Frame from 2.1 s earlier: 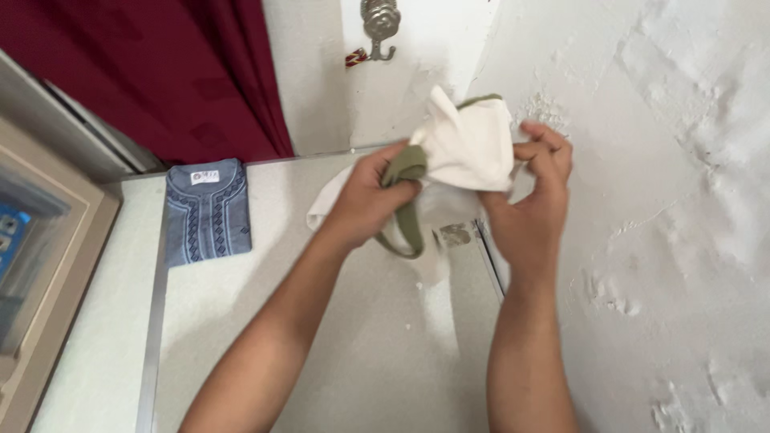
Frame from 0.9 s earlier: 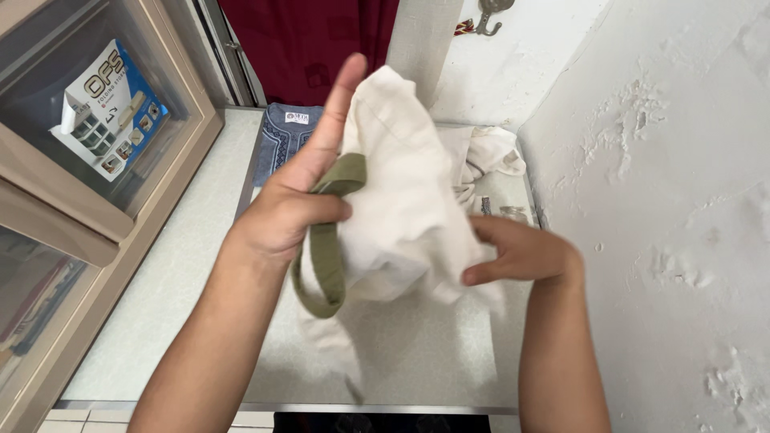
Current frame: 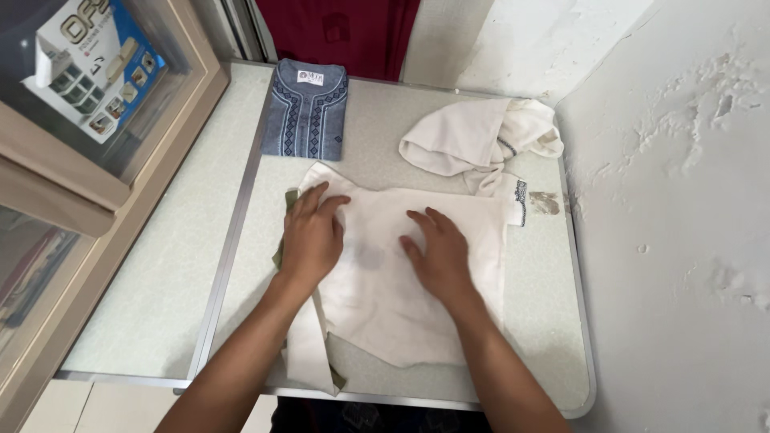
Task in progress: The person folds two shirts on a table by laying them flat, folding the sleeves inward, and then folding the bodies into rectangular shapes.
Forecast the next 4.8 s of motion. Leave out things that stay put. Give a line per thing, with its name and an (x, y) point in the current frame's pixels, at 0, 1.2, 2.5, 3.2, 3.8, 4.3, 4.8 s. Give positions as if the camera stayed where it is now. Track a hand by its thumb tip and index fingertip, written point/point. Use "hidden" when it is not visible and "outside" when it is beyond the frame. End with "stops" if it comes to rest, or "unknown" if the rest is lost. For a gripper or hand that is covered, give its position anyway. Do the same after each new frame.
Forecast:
white shirt with olive green collar and cuffs: (391, 267) (393, 285) (402, 291) (392, 294) stops
left hand: (331, 223)/(342, 200) (336, 222)/(342, 216) (360, 179)/(386, 160) (361, 309)/(370, 291) (455, 401)/(466, 370) (474, 385)/(478, 359) (478, 432)/(492, 396)
right hand: (404, 239)/(412, 213) (390, 275)/(406, 233) (406, 268)/(423, 232) (415, 282)/(426, 240) (425, 274)/(430, 233) stops

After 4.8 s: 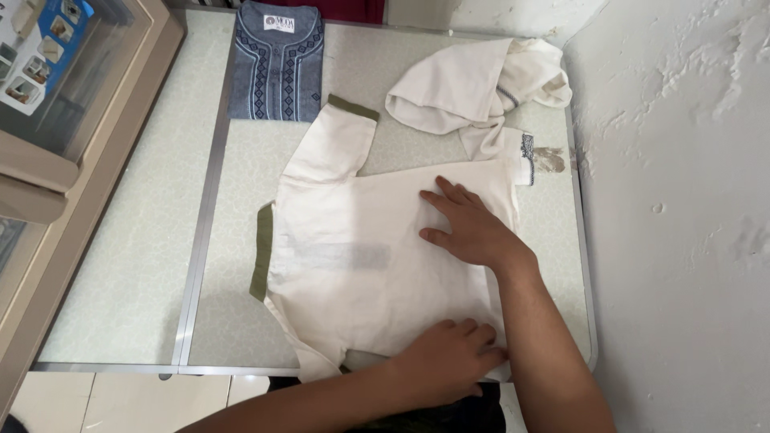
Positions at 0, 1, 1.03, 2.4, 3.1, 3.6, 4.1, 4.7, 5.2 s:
white shirt with olive green collar and cuffs: (387, 259) (392, 258) (392, 259) (400, 261) (403, 251) (402, 257) stops
left hand: (478, 393)/(492, 358) (346, 214)/(337, 177) (348, 213)/(337, 176) (366, 225)/(349, 188) (383, 212)/(375, 175) (379, 219)/(372, 180) (380, 216)/(373, 181) (362, 254)/(346, 220) (362, 249)/(347, 211)
right hand: (425, 232)/(424, 193) (357, 224)/(361, 189) (357, 224)/(362, 189) (455, 202)/(471, 172) (387, 211)/(391, 176) (484, 177)/(502, 150) (379, 205)/(387, 176) (327, 222)/(316, 194) (312, 173)/(313, 136)

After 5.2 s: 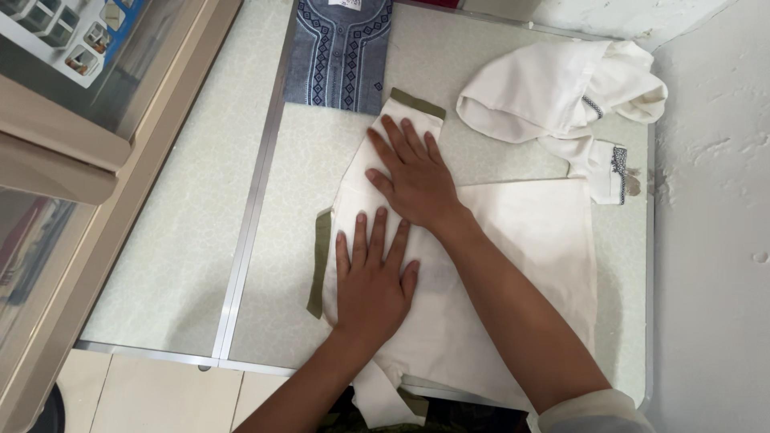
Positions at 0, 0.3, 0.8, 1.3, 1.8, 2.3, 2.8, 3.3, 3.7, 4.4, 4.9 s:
left hand: (415, 262)/(403, 220) (415, 260)/(404, 219) (389, 194)/(402, 173) (388, 153)/(393, 136) (380, 182)/(390, 153) (347, 212)/(365, 205) (339, 247)/(360, 220) (357, 269)/(363, 246) (339, 188)/(353, 181) (403, 199)/(413, 188) (399, 178)/(397, 172)
right hand: (368, 173)/(371, 132) (373, 147)/(391, 104) (530, 186)/(520, 165) (540, 207)/(544, 195) (546, 222)/(552, 203) (553, 257)/(546, 236) (549, 277)/(542, 261) (560, 270)/(550, 252) (574, 239)/(569, 218) (538, 226)/(544, 206) (536, 216)/(537, 206)

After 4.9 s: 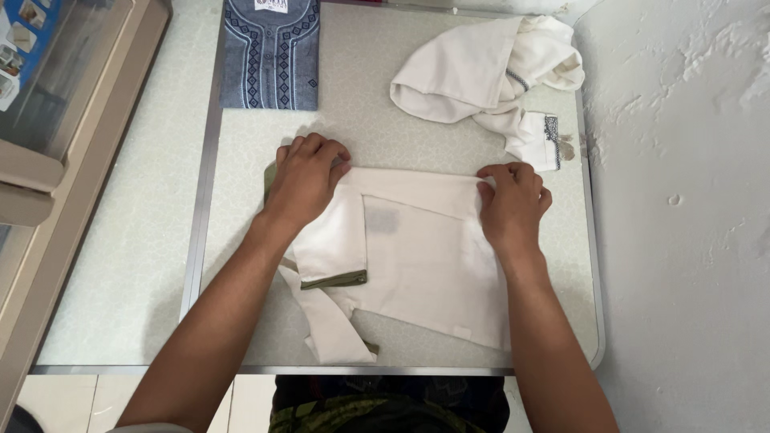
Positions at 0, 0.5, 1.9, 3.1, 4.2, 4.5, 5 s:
left hand: (345, 167)/(343, 161) (358, 211)/(364, 181) (351, 197)/(355, 171) (346, 202)/(348, 171) (293, 177)/(284, 172) (286, 184)/(289, 160) (351, 207)/(347, 176)
right hand: (482, 187)/(482, 177) (437, 209)/(440, 175) (379, 197)/(381, 165) (328, 275)/(337, 258) (392, 183)/(401, 160) (388, 185)/(400, 162) (386, 185)/(394, 162)

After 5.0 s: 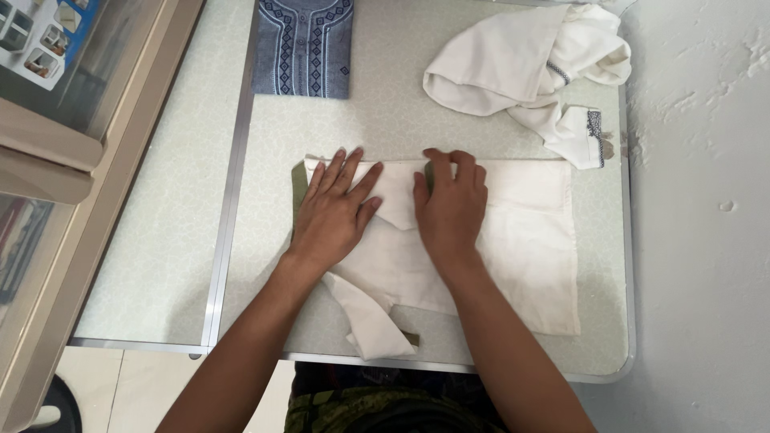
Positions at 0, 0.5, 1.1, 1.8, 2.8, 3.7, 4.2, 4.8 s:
white shirt with olive green collar and cuffs: (437, 237) (435, 237) (434, 236) (435, 239) (438, 244) (446, 213) (441, 214) (442, 223)
left hand: (381, 198)/(379, 165) (371, 189)/(372, 160) (395, 207)/(385, 164) (394, 206)/(387, 163) (369, 282)/(355, 254) (365, 186)/(352, 156) (337, 184)/(311, 153) (334, 251)/(327, 213)
right hand: (418, 177)/(428, 153) (396, 195)/(398, 163) (411, 197)/(431, 154) (509, 187)/(528, 152) (431, 329)/(425, 299) (565, 215)/(570, 215) (573, 205)/(597, 191) (576, 241)/(600, 208)

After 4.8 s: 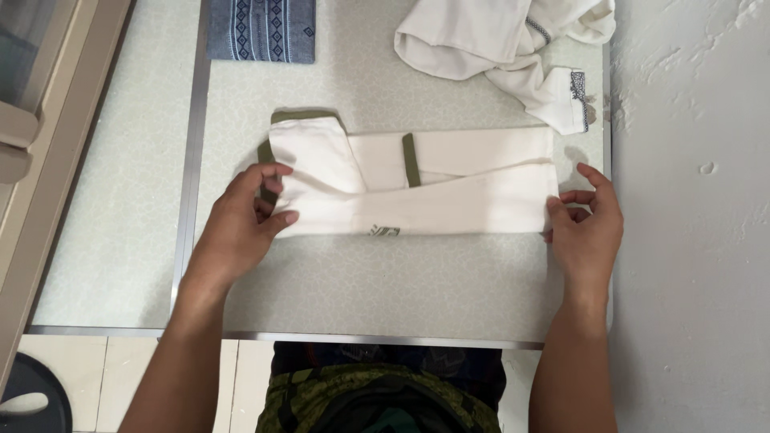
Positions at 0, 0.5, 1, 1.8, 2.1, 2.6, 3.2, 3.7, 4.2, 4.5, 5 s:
left hand: (297, 216)/(289, 176) (295, 170)/(275, 149) (299, 136)/(296, 119) (328, 219)/(342, 190) (333, 219)/(349, 193) (304, 227)/(314, 204) (296, 233)/(309, 226) (285, 238)/(308, 216) (353, 181)/(334, 143) (343, 180)/(334, 142) (384, 173)/(375, 134)
right hand: (552, 202)/(577, 167) (515, 200)/(525, 174) (400, 219)/(399, 204) (393, 165)/(403, 140) (367, 176)/(381, 143) (407, 185)/(408, 155) (372, 172)/(382, 155) (385, 151)/(386, 140) (376, 170)/(379, 137) (379, 167)/(377, 136) (391, 164)/(391, 127)

